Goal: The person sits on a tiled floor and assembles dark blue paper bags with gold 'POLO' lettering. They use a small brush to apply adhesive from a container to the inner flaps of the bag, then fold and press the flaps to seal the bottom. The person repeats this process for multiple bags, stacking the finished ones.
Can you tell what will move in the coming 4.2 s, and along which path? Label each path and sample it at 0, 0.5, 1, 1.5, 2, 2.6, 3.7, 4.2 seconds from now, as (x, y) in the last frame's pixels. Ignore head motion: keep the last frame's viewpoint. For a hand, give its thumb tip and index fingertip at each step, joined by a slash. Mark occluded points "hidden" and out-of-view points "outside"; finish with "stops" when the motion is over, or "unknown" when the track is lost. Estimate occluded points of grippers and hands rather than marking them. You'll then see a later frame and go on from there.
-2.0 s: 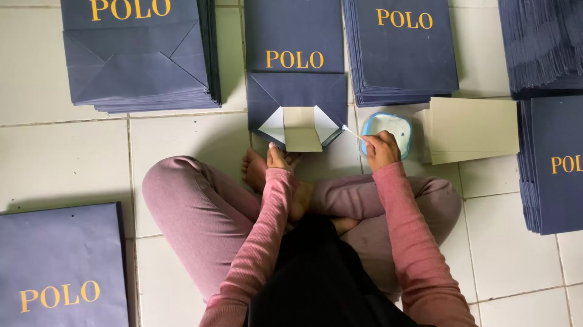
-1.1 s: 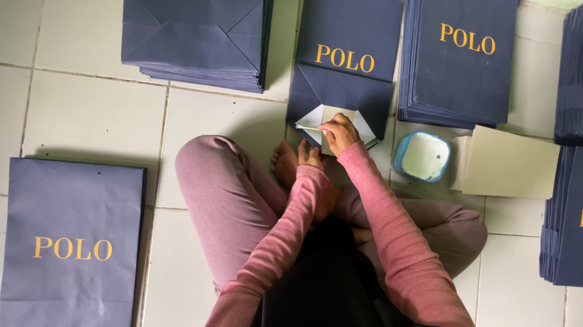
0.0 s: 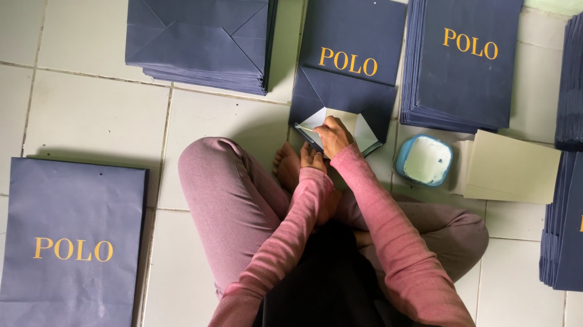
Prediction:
small white glue brush: (310, 129) (314, 133) (314, 134) (307, 127) (326, 147) (326, 149) (332, 152) (337, 155)
left hand: (319, 154)/(306, 140) (319, 155)/(307, 143) (318, 154)/(306, 142) (319, 155)/(305, 140) (318, 153)/(303, 140) (319, 154)/(304, 141) (306, 148)/(306, 137) (305, 145)/(305, 137)
right hand: (323, 132)/(315, 131) (326, 134)/(319, 135) (326, 138)/(324, 138) (318, 136)/(314, 131) (337, 152)/(332, 151) (337, 156)/(331, 153) (345, 158)/(337, 156) (351, 163)/(343, 162)

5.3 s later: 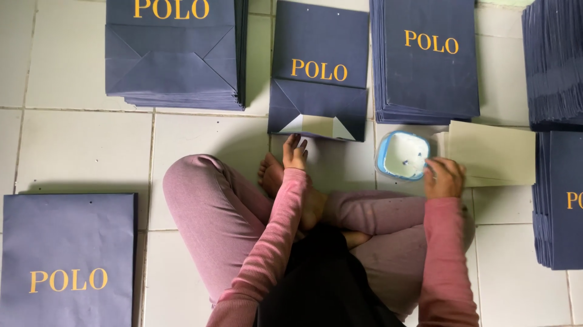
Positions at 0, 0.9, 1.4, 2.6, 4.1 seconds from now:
dark blue POLO paper bag: (320, 72) (317, 76) (317, 78) (320, 76) (312, 82)
small white glue brush: (424, 169) (423, 181) stops
left hand: (301, 148)/(293, 134) (316, 140)/(307, 117) (315, 143)/(309, 119) (306, 148)/(298, 126) (320, 142)/(321, 124)
right hand: (425, 169)/(424, 160) (318, 142)/(324, 121) (318, 144)/(322, 121) (320, 141)/(325, 120) (339, 169)/(338, 148)

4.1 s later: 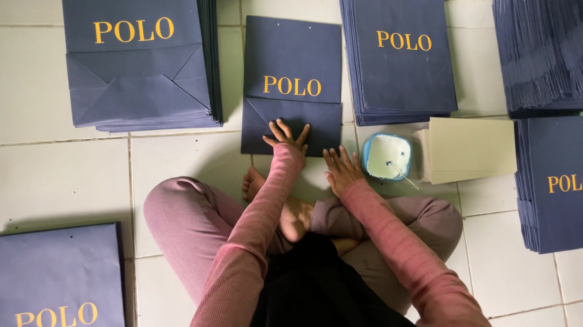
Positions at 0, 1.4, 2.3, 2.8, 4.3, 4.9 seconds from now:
dark blue POLO paper bag: (292, 86) (300, 86) (299, 81) (295, 81) (238, 12) (139, 24)
left hand: (305, 147)/(306, 129) (287, 161)/(268, 146) (305, 149)/(297, 126) (303, 148)/(295, 125) (177, 97)/(159, 68) (121, 92)/(80, 82)
right hand: (327, 173)/(325, 151) (308, 146)/(310, 124) (307, 136)/(311, 118) (323, 162)/(327, 142) (302, 104)/(324, 84) (209, 100)/(226, 81)

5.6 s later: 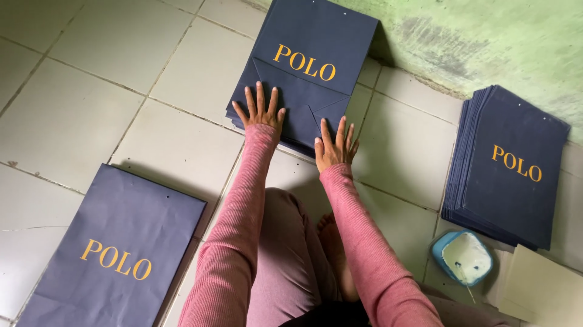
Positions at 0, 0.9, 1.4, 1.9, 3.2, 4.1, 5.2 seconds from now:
blue glue container: (463, 258) (463, 258) (463, 258) (453, 255) (438, 245) (434, 245) (446, 248)
left hand: (283, 109)/(275, 89) (295, 118)/(276, 96) (287, 116)/(277, 94) (292, 112)/(304, 100) (301, 118)/(297, 107) (308, 118)/(294, 104) (281, 115)/(276, 92)
right hand: (318, 141)/(323, 120) (300, 125)/(302, 111) (344, 172)/(344, 162) (483, 271)/(487, 265) (468, 259)/(471, 254) (461, 260)/(467, 255) (476, 264)/(484, 261)

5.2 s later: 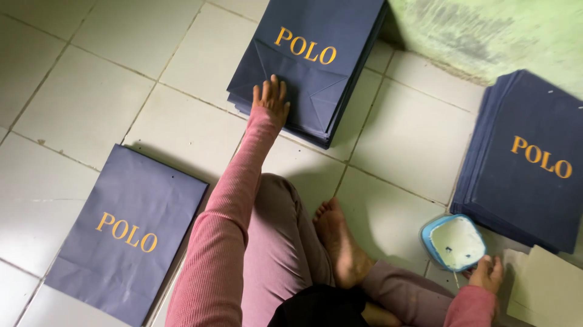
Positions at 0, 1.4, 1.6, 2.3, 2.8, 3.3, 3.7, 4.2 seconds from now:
dark blue POLO paper bag: (306, 50) (297, 51) (298, 53) (289, 59) stops
dark blue POLO paper bag: (539, 158) (539, 158) (539, 158) (539, 158) (532, 172) (541, 201) (398, 163) (383, 155)
blue glue container: (455, 243) (443, 239) (451, 238) (461, 265) stops
left hand: (285, 104)/(280, 81) (307, 112)/(301, 97) (308, 110)/(303, 97) (418, 205)/(428, 196) (462, 214)/(468, 201) (446, 249)/(453, 246) (318, 163)/(312, 154) (328, 191)/(325, 167)
right hand: (489, 260)/(498, 258) (473, 249)/(478, 244) (475, 253)/(483, 245) (514, 267)/(499, 271) (534, 266)/(498, 266) (476, 242)/(485, 237) (375, 224)/(370, 201) (383, 186)/(394, 164)

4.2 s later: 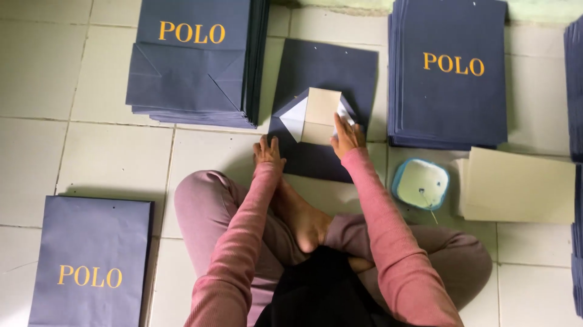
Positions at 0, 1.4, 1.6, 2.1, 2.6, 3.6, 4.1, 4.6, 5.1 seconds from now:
dark blue POLO paper bag: (322, 109) (320, 119) (322, 123) (330, 126) (327, 133) (328, 130) (329, 128) (330, 128) (334, 124)
small white glue brush: (431, 212) (431, 212) (431, 212) (431, 212) (431, 212) (439, 197) (419, 211) (398, 179) (336, 148)
left hand: (285, 161)/(274, 139) (251, 139)/(258, 126) (276, 135)/(283, 128) (295, 176)/(308, 160) (297, 180)/(312, 159) (311, 175)/(325, 159) (312, 176)/(326, 157) (313, 172)/(325, 154) (319, 170)/(323, 156)
right hand: (332, 139)/(335, 114) (324, 169)/(335, 141) (331, 168)/(334, 138) (387, 168)/(390, 144) (439, 203)/(448, 196) (449, 203)/(445, 195) (422, 220)/(417, 212) (412, 188)/(411, 183) (339, 149)/(337, 147)

